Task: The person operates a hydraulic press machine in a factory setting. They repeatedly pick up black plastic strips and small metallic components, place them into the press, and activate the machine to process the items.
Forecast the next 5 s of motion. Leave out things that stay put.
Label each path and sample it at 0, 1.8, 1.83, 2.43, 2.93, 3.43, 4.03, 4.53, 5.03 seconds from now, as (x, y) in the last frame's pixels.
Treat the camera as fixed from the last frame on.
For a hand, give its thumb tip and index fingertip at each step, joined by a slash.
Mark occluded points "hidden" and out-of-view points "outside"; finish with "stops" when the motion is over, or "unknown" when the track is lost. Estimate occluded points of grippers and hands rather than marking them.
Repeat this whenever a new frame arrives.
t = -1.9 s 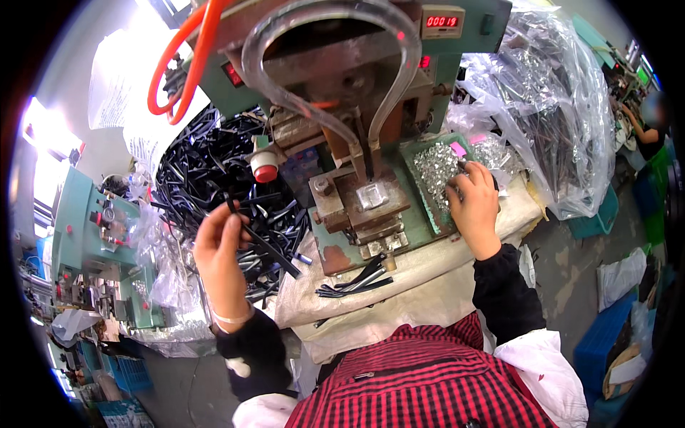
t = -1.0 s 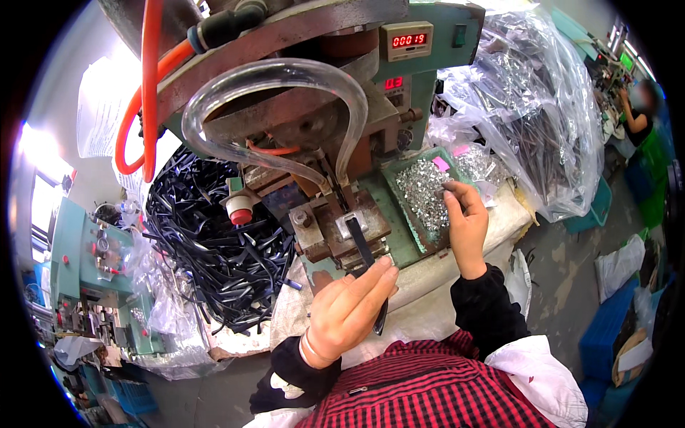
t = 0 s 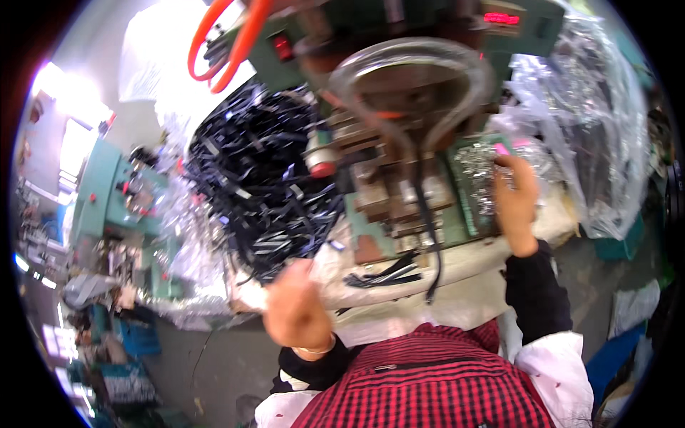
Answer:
black plastic strip: hidden hidden hidden hidden hidden (292, 201) (322, 235) (429, 236) (432, 237)
left hand: (314, 278)/(308, 270) (428, 237)/(434, 233) (429, 236)/(435, 233) (387, 260)/(386, 249) (285, 179)/(282, 170) (298, 197)/(302, 185) (346, 207)/(342, 201) (424, 235)/(434, 230) (344, 251)/(347, 243)
right hand: (498, 172)/(494, 161) (487, 186)/(492, 174) (487, 185)/(492, 176) (504, 172)/(505, 169) (502, 188)/(504, 181) (444, 184)/(447, 163) (430, 205)/(436, 158) (494, 175)/(500, 167) (501, 178)/(504, 175)

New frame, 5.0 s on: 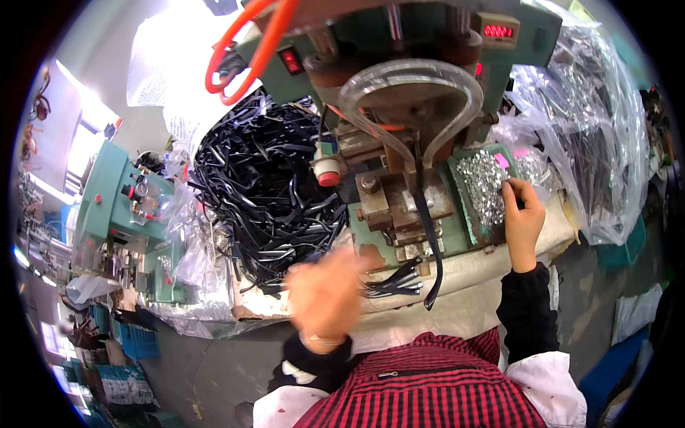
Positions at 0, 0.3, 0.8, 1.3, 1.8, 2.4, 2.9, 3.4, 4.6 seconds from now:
black plastic strip: hidden hidden (279, 227) (271, 230) (439, 239) (423, 230) (426, 240) (426, 240) hidden
left hand: (348, 258)/(351, 250) (265, 208)/(259, 204) (289, 216)/(289, 202) (281, 210)/(289, 201) (437, 252)/(442, 246) (444, 256)/(444, 243) (269, 200)/(268, 202) (282, 196)/(282, 186) (435, 237)/(440, 232)
right hand: (504, 188)/(507, 186) (489, 182)/(492, 172) (507, 221)/(508, 211) (422, 187)/(431, 158) (490, 197)/(497, 186) (510, 174)/(512, 163) (500, 168)/(499, 156) (485, 208)/(485, 197) (498, 190)/(504, 187)

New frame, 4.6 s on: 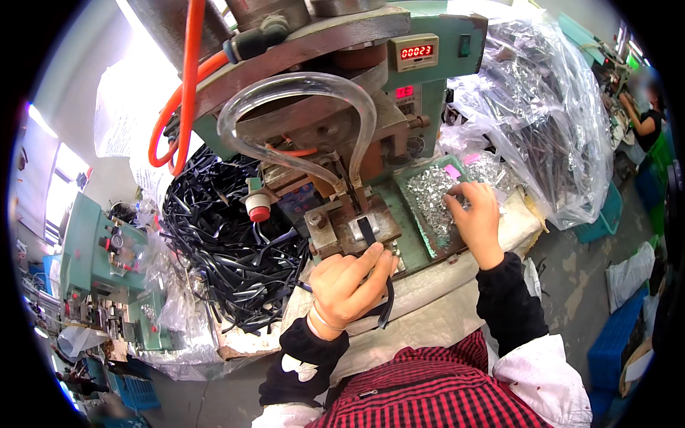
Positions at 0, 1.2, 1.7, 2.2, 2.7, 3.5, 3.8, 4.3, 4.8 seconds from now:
black plastic strip: hidden hidden (258, 257) (385, 265) (389, 265) (384, 269) (384, 269) hidden hidden
black plastic strip: hidden hidden hidden hidden hidden (231, 251) (273, 259) (339, 340) (306, 363)
left hand: (389, 259)/(390, 254) (255, 259)/(250, 240) (257, 241)/(260, 233) (389, 272)/(392, 266) (391, 276)/(392, 269) (234, 250)/(224, 233) (259, 245)/(262, 230) (340, 348)/(342, 342) (357, 332)/(354, 330)
right hand: (451, 201)/(457, 197) (470, 229)/(469, 218) (369, 216)/(374, 187) (444, 206)/(448, 196) (456, 191)/(458, 186) (479, 219)/(480, 211) (390, 214)/(389, 199) (386, 211)/(386, 168) (433, 253)/(431, 230)

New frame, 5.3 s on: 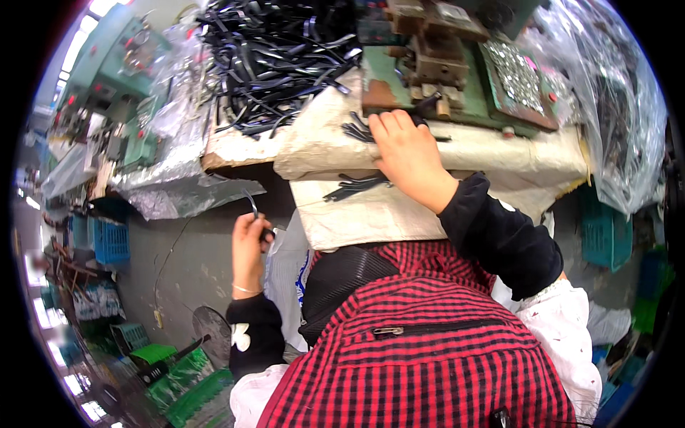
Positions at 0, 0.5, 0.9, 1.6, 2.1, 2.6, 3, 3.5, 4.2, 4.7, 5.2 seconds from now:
black plastic strip: (257, 216) (236, 235) (238, 257) hidden hidden hidden hidden hidden (516, 211) (338, 166) (463, 44)
bunch of black plastic strips: (391, 128) (410, 186) (423, 186) stops
white sack with blue print: (287, 273) (287, 273) (303, 278) (253, 218) (268, 208) (267, 200) hidden hidden hidden (219, 205) (219, 205)
plain white sack: (600, 165) (600, 165) (600, 165) (600, 165) (531, 254) (523, 263) (508, 277) (521, 260) (535, 255) stops
left hand: (264, 214)/(268, 215) (272, 233)/(266, 238) (257, 250)/(254, 254) (211, 192)/(205, 192) (308, 201)/(307, 195) (300, 210)/(307, 210) (359, 215)/(378, 218) (446, 240)/(442, 237) (483, 218)/(478, 228) (334, 180)/(345, 172) (451, 75)/(457, 54)
right hand: (383, 143)/(381, 129) (456, 218)/(455, 194) (444, 209)/(440, 182) (512, 224)/(515, 209) (459, 270)/(465, 264) (462, 259)/(465, 256) (532, 253)/(546, 260) (536, 198)/(538, 196) (457, 275)/(458, 269) (495, 237)/(499, 230) (516, 94)/(526, 93)

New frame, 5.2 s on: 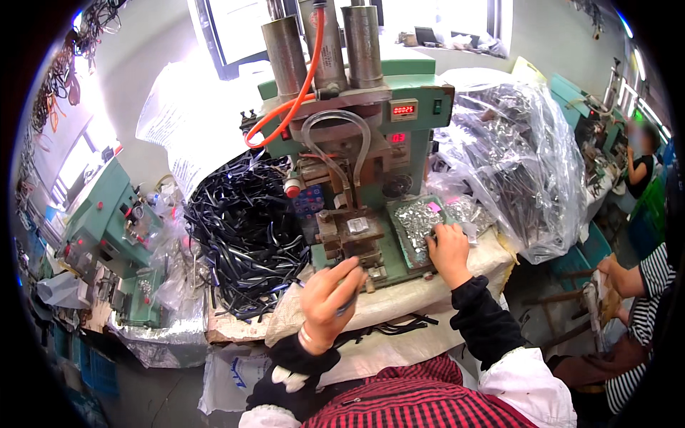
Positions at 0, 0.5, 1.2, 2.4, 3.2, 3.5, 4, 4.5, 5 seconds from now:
black plastic strip: (349, 287) (366, 240) (364, 240) (364, 239) (364, 239) (364, 239) (359, 254) (379, 325) (381, 321)
black plastic strip: hidden hidden hidden (256, 226) (269, 196) (272, 192) (269, 190) (320, 267) (346, 259)
left hand: (361, 278)/(359, 269) (374, 261)/(373, 252) (371, 259)/(370, 252) (261, 237)/(256, 226) (287, 186)/(296, 189) (285, 186)/(297, 197) (272, 183)/(282, 190) (290, 236)/(312, 233) (301, 234)/(331, 222)
right hand: (428, 239)/(435, 236) (429, 238)/(432, 237) (416, 237)/(416, 230) (401, 232)/(400, 224) (369, 221)/(377, 204) (371, 230)/(380, 209) (366, 285)/(351, 264) (390, 336)/(377, 325) (396, 309)/(392, 297)

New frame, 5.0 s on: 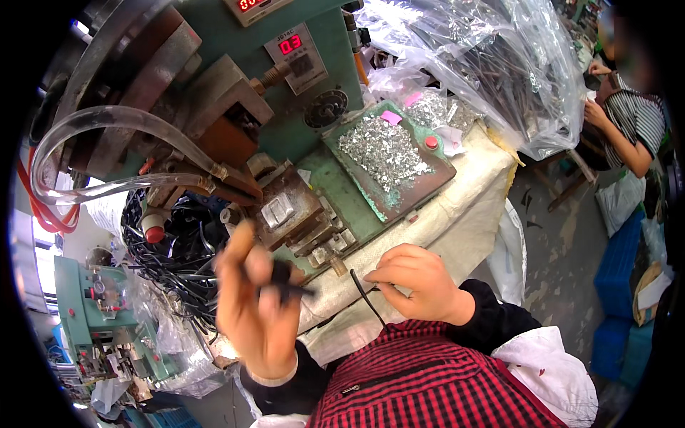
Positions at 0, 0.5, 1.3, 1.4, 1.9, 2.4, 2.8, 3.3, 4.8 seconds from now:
black plastic strip: (273, 282) (132, 268) (232, 285) (267, 265) (275, 263) (263, 264) stops
black plastic strip: hidden hidden hidden hidden hidden hidden hidden (196, 251) (147, 231)
left hand: (199, 275)/(227, 233) (151, 241)/(156, 236) (291, 262)/(282, 262) (319, 250)/(310, 246) (326, 239)/(314, 240) (205, 306)/(197, 301) (227, 258)/(226, 255) (199, 253)/(201, 251) (147, 222)/(154, 220)
right hand: (381, 284)/(370, 275) (281, 200)/(286, 161) (369, 200)/(356, 160) (411, 183)/(411, 160) (392, 150)/(395, 145) (397, 142)/(397, 131) (383, 152)/(384, 144) (307, 188)/(299, 175) (293, 194)/(296, 155)

